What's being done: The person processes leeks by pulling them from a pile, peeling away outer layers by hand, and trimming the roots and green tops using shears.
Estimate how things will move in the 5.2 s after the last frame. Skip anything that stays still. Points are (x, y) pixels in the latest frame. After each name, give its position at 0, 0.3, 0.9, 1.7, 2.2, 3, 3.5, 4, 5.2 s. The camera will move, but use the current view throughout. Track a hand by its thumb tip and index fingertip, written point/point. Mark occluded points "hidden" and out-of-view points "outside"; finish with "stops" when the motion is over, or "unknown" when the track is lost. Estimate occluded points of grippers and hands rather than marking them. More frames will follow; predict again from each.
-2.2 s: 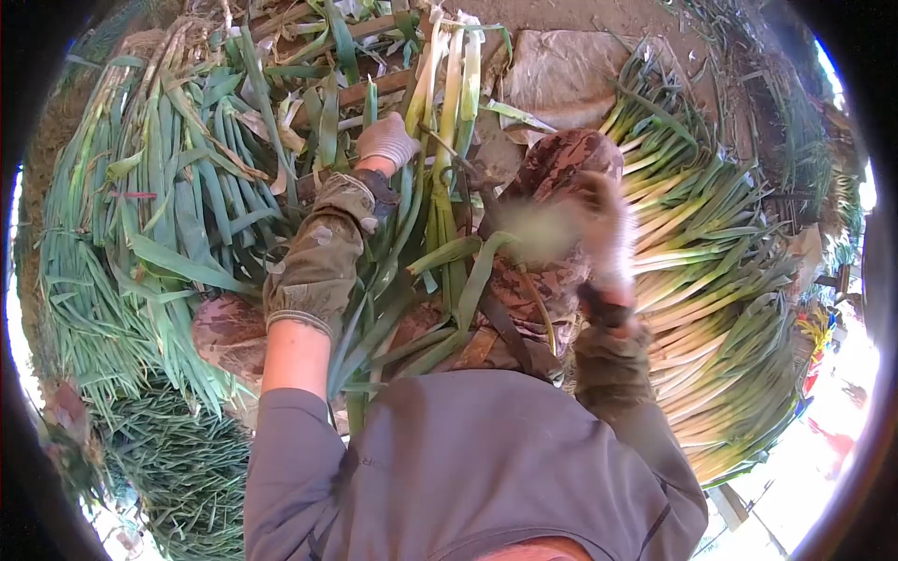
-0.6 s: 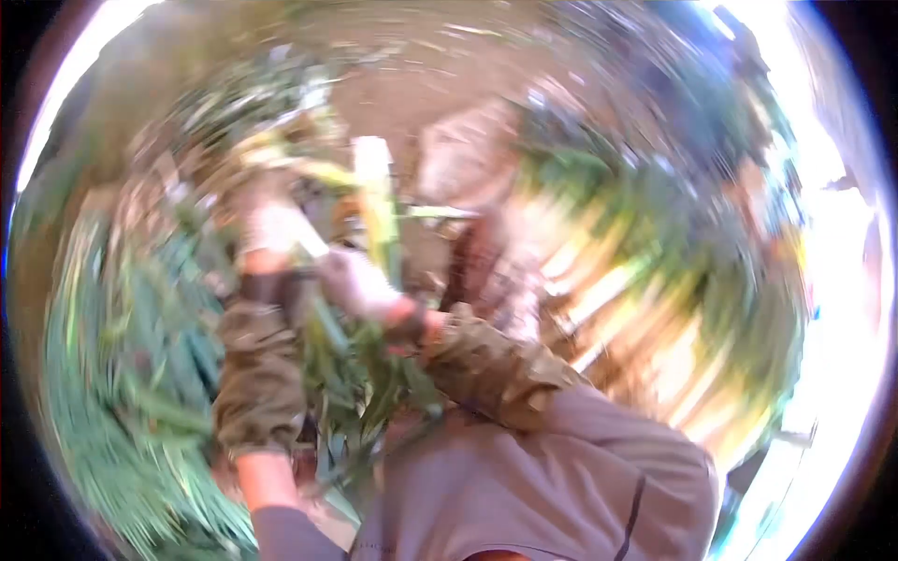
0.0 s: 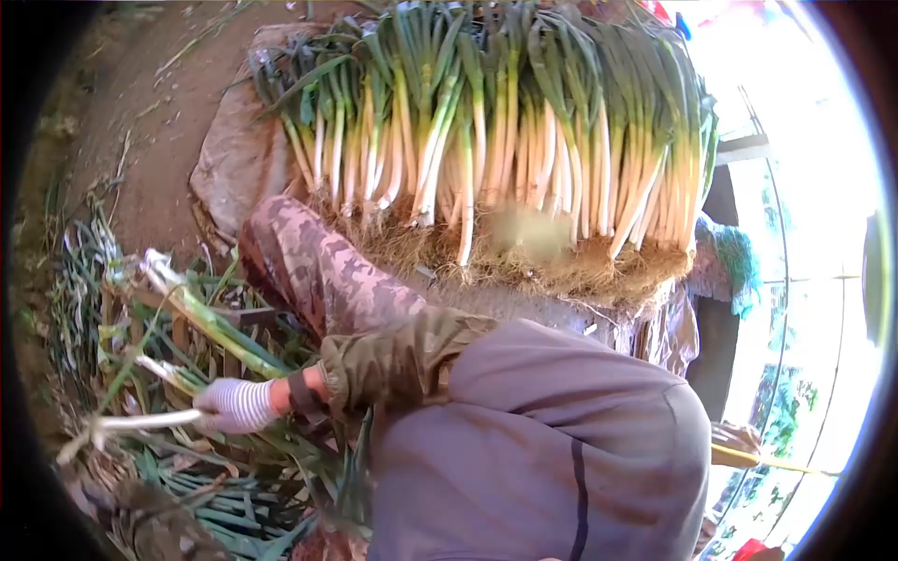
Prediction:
thin leek: (189, 417) (109, 225) (94, 422) (177, 472) (150, 515) (242, 535) outside outside hidden
left hand: (116, 426)/(107, 426) (126, 409)/(109, 399) unknown
right hand: (198, 419)/(204, 415) (120, 236)/(122, 248) (119, 455)/(119, 433) (157, 292)/(149, 277) (144, 235)/(134, 207) unknown

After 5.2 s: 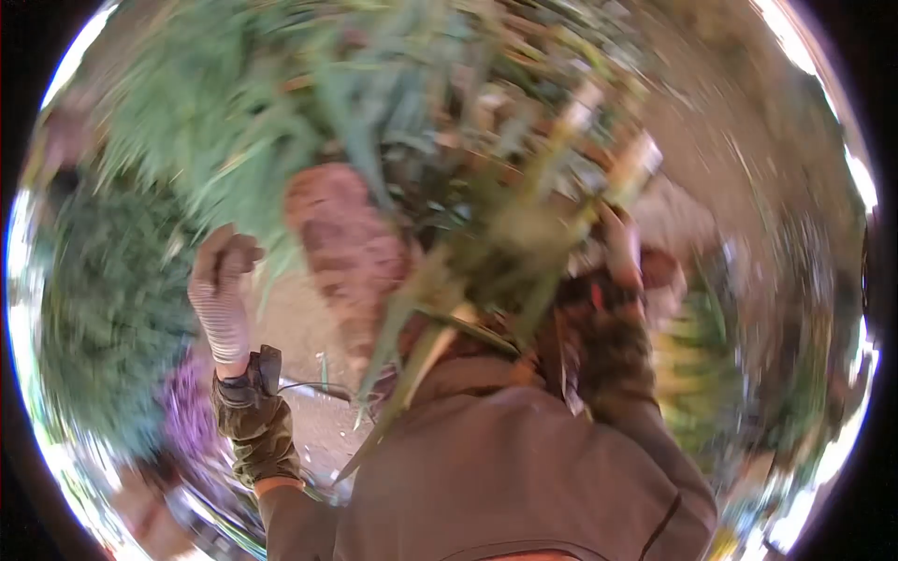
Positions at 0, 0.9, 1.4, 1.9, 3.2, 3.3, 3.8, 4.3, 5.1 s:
thick leek with roots: (544, 171) (529, 166) (474, 159) (505, 153) (566, 117) (575, 109) (555, 176) (597, 181) (636, 214)
thick leek with loose outer skin: (596, 210) (596, 210) (587, 214) (581, 205) (549, 108) (558, 92) (525, 183) (571, 163) (603, 188)
left hand: (229, 260)/(232, 241) (552, 174)/(540, 157) (507, 145)/(491, 137) (534, 153)/(521, 140) (531, 174)/(529, 141) (525, 137)/(521, 99) (539, 59)/(544, 60) (511, 55)/(502, 39) outside
right hand: (599, 203)/(595, 200) (551, 164)/(553, 164) (606, 192)/(613, 197) (571, 190)/(586, 196) (528, 122)/(544, 102) (543, 119)/(555, 89) (542, 212)/(530, 156) (569, 191)/(582, 183) (600, 225)/(607, 208)

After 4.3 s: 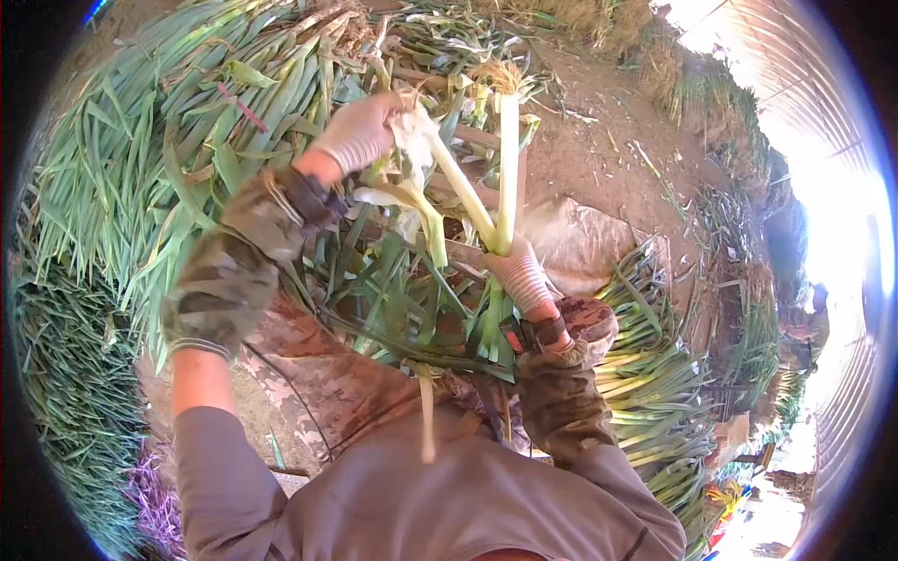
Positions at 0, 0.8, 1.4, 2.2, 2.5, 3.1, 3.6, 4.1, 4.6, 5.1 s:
thick leek with roots: (505, 224) (551, 247) (525, 233) (563, 208) (526, 173) outside (456, 238) (459, 258) (461, 254) (502, 237)
thick leek with loose outer skin: (477, 215) (513, 233) (496, 222) (528, 192) (508, 170) outside (431, 235) (435, 259) (435, 256) (476, 238)
left hand: (405, 129)/(396, 111) (367, 30)/(373, 33) (448, 77)/(446, 78) (528, 171)/(509, 118) (576, 148)/(554, 91) unknown
right hand: (475, 253)/(488, 241) (510, 282)/(515, 262) (501, 281)/(509, 259) (520, 258)/(533, 231) (481, 240)/(526, 194) (505, 255)/(519, 238) (455, 288)/(429, 293) (437, 314)/(439, 305) (439, 334)/(446, 321) (485, 295)/(477, 289)

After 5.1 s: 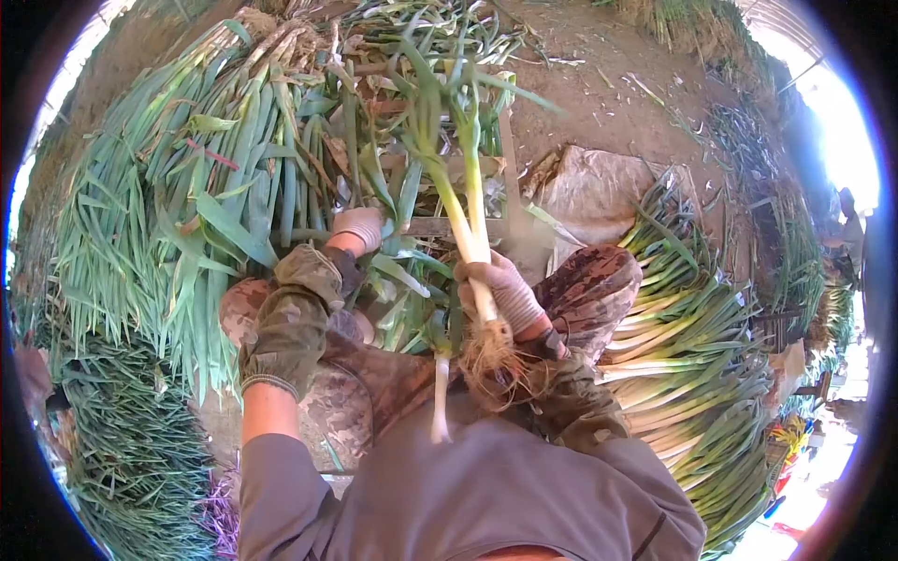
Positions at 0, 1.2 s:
thick leek with roots: (476, 203) (679, 410)
thick leek with loose outer skin: (453, 210) (673, 400)
left hand: (385, 231)/(370, 224) (564, 212)/(577, 176)
right hand: (470, 267)/(465, 262) (644, 407)/(653, 415)

